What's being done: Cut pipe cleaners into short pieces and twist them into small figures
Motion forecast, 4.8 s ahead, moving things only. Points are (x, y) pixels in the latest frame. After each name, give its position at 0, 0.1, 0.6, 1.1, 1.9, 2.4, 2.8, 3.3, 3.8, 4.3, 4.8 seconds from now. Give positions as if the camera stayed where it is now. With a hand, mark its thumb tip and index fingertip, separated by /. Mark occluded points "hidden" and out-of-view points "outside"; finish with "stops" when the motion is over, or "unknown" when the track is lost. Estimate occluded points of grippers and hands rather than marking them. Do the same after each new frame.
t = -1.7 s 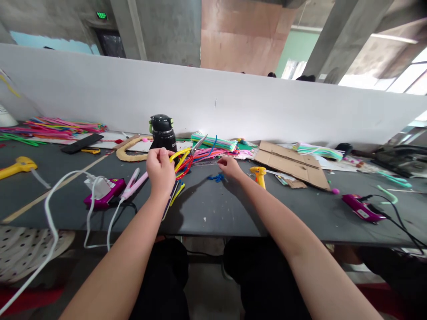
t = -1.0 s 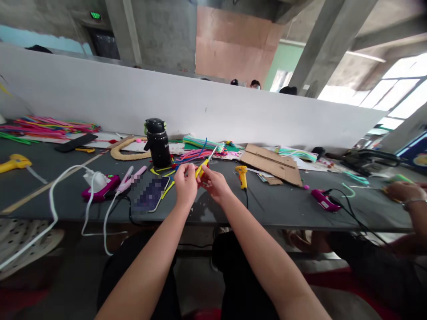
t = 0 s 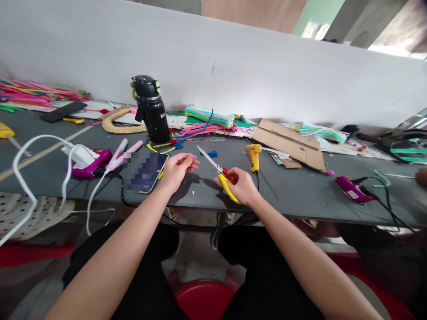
yellow and red handled scissors: (222, 172) (222, 171) (228, 177) stops
short blue pipe cleaner piece: (197, 157) (197, 157) (193, 164) (196, 167) stops
left hand: (195, 156)/(196, 159) (195, 156)/(196, 159) (195, 166)/(194, 167) stops
right hand: (216, 183)/(226, 181) (217, 183)/(227, 181) (227, 188)/(233, 184) stops

